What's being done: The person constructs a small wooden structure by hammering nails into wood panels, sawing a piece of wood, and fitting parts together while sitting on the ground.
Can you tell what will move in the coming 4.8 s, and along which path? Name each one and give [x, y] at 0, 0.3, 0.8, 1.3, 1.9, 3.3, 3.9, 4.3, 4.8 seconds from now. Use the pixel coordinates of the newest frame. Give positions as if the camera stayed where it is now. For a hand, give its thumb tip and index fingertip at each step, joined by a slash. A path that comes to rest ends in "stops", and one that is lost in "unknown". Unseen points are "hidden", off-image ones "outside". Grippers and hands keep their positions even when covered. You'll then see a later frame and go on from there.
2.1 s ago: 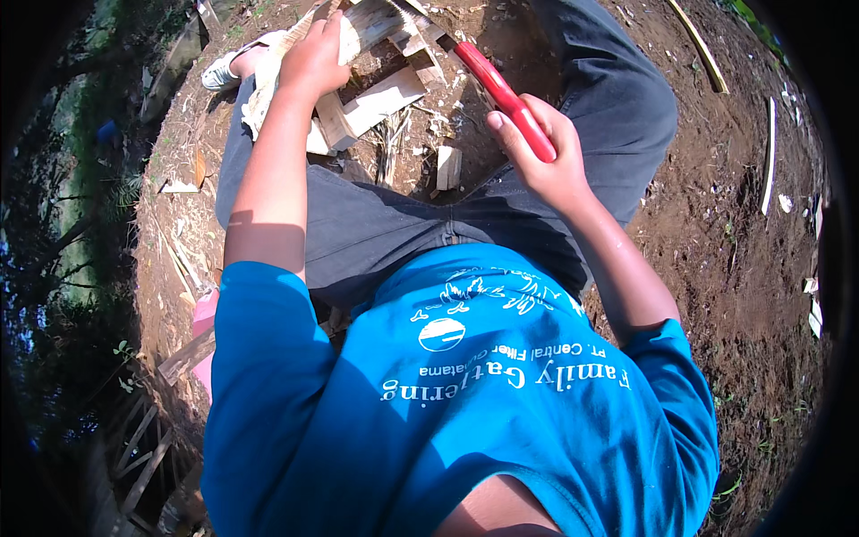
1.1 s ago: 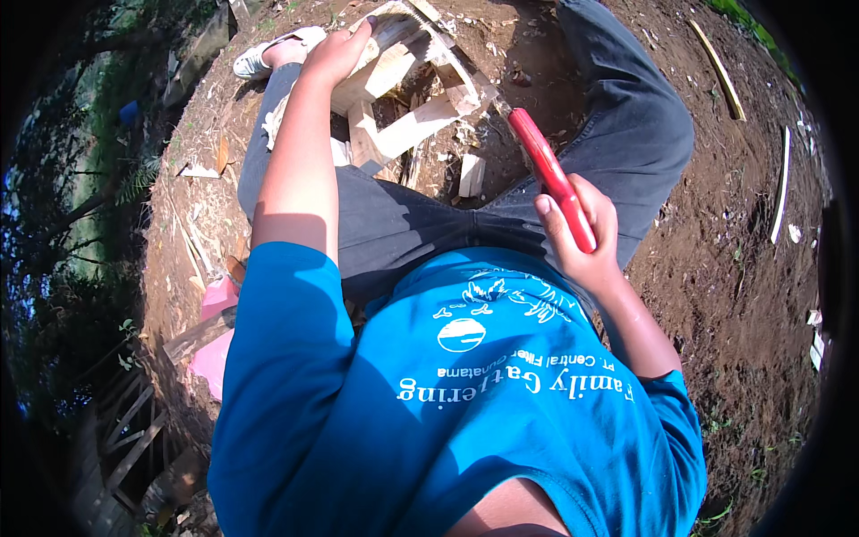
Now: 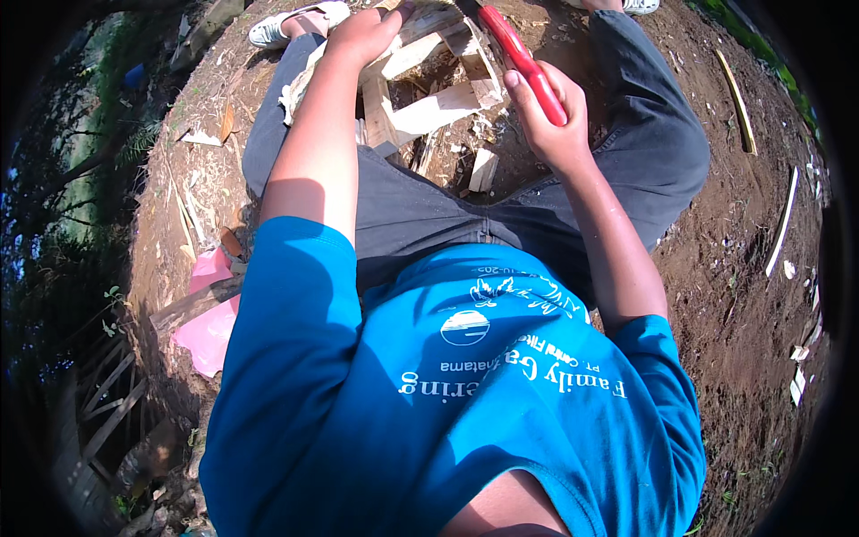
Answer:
red-handled hand saw: [483, 16] [510, 66] [468, 6] [490, 32] [467, 14] [449, 28] [456, 43] [475, 81] outside
small wooden structure: [419, 70] [418, 74] [413, 71] [408, 80] [401, 64] [395, 63] [415, 56] stops
left hand: [399, 13]/[376, 26] [396, 14]/[381, 24] [404, 24]/[380, 34] [406, 17]/[391, 22] [393, 22]/[366, 36] [391, 40]/[374, 26] [398, 32]/[399, 33] [417, 18]/[400, 33] [404, 30]/[400, 37]
right hand: [507, 87]/[521, 109] [530, 146]/[540, 159] [480, 64]/[497, 82] [521, 96]/[534, 117] [473, 82]/[494, 96] [461, 101]/[476, 118] [470, 113]/[483, 134] [490, 166]/[503, 189] [445, 38]/[463, 63]

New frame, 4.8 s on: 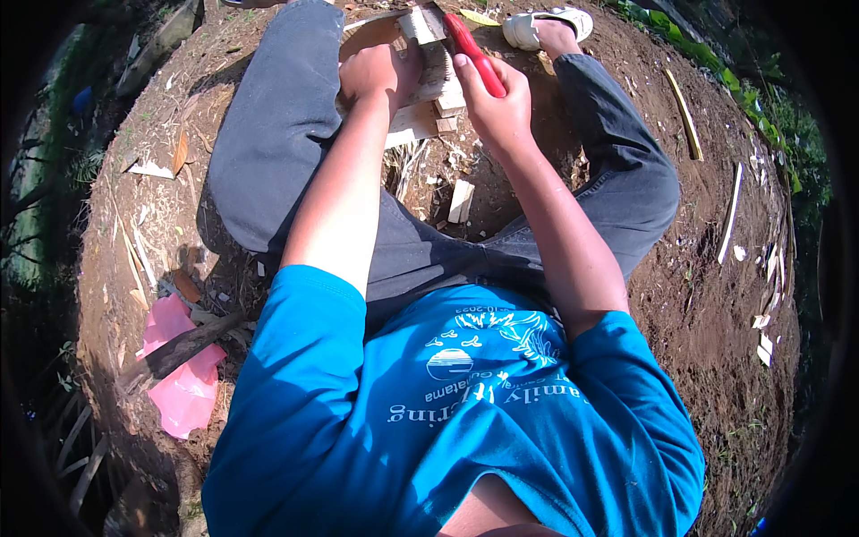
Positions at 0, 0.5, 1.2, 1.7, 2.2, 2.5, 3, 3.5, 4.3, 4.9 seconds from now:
red-handled hand saw: [448, 21] [503, 146] [534, 170] [462, 45] [529, 174] [489, 118] [519, 118] [501, 90] [507, 95] [500, 97]
left hand: [391, 53]/[384, 61] [408, 44]/[388, 59] [410, 28]/[388, 56] [392, 45]/[381, 58] [408, 31]/[386, 52] [410, 28]/[391, 52] [405, 25]/[387, 50] [402, 29]/[383, 54] [401, 25]/[382, 45] [399, 19]/[387, 49]
right hand: [455, 67]/[465, 93] [511, 227]/[520, 242] [551, 260]/[551, 264] [447, 59]/[457, 75] [546, 257]/[548, 263] [505, 187]/[515, 200] [541, 196]/[548, 207] [527, 164]/[535, 180] stops

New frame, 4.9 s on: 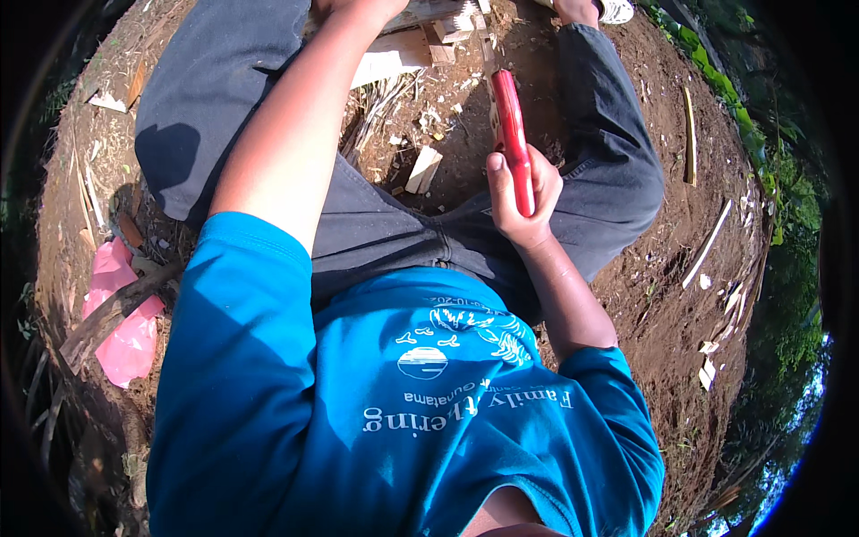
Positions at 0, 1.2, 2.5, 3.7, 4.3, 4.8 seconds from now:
red-handled hand saw: [497, 70] [519, 90] [521, 86] [537, 127] [504, 58] [492, 92]
right hand: [506, 155]/[511, 170] [526, 201]/[522, 210] [525, 183]/[526, 194] [547, 225]/[547, 236] [474, 183]/[502, 185] [446, 209]/[468, 206]

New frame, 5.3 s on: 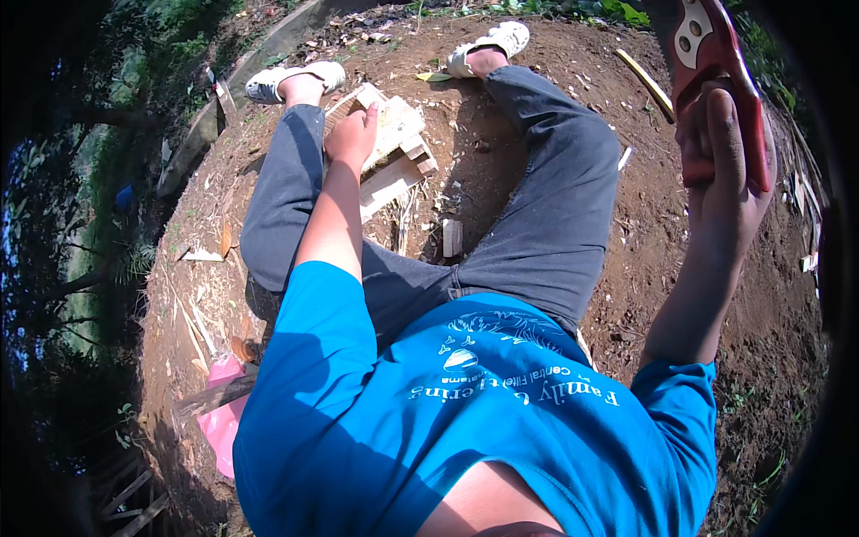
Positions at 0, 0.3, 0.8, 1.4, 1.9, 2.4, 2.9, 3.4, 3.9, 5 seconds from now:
red-handled hand saw: [691, 27] [692, 199] [654, 243] stops
blue-handled chisel: [624, 158] [624, 158] [624, 158] [633, 197] [604, 122] [474, 169] [382, 95] [341, 151] [357, 123] [444, 80]
wooden-handled hammer: hidden [612, 159] [612, 159] hidden hidden hidden hidden [624, 195] [746, 165] [594, 134]
small wooden structure: [384, 148] [387, 157] [404, 178] [393, 177] stops
left hand: [375, 109]/[361, 121] [368, 168]/[361, 108] [372, 210]/[378, 143] [502, 384]/[515, 368] [472, 264]/[477, 246] [501, 166]/[508, 138] [391, 73]/[396, 77] [344, 121]/[354, 119] [392, 97]/[397, 97] [470, 79]/[469, 54]
right hand: [715, 96]/[694, 72] [642, 228]/[660, 227] [609, 221]/[613, 226] [643, 185]/[638, 191] [629, 145]/[633, 137] [582, 165]/[568, 155] [591, 191]/[588, 190] [620, 204]/[615, 218] [730, 180]/[724, 163] [582, 147]/[572, 120]

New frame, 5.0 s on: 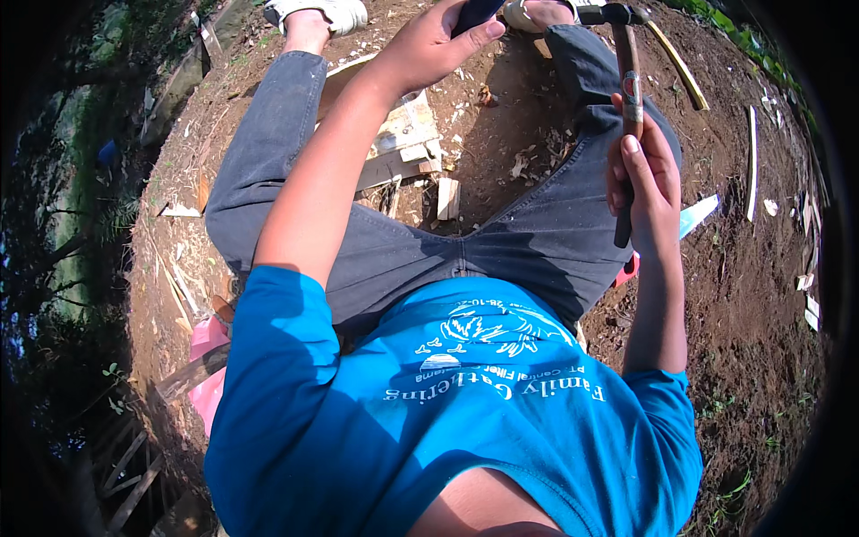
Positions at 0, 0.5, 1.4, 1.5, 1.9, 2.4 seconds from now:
blue-handled chisel: [463, 24] [476, 29] [484, 33] stops
wooden-handled hammer: [629, 114] [632, 66] [671, 67] [652, 71] [633, 82] [613, 91]
left hand: [493, 26]/outside [508, 38]/[498, 18] [525, 41]/[521, 18] [528, 41]/[526, 19] stops
right hand: [627, 135]/[615, 98] [639, 84]/[624, 47] [650, 83]/[635, 56] [653, 82]/[639, 54] [637, 87]/[622, 64] [635, 84]/[624, 60]

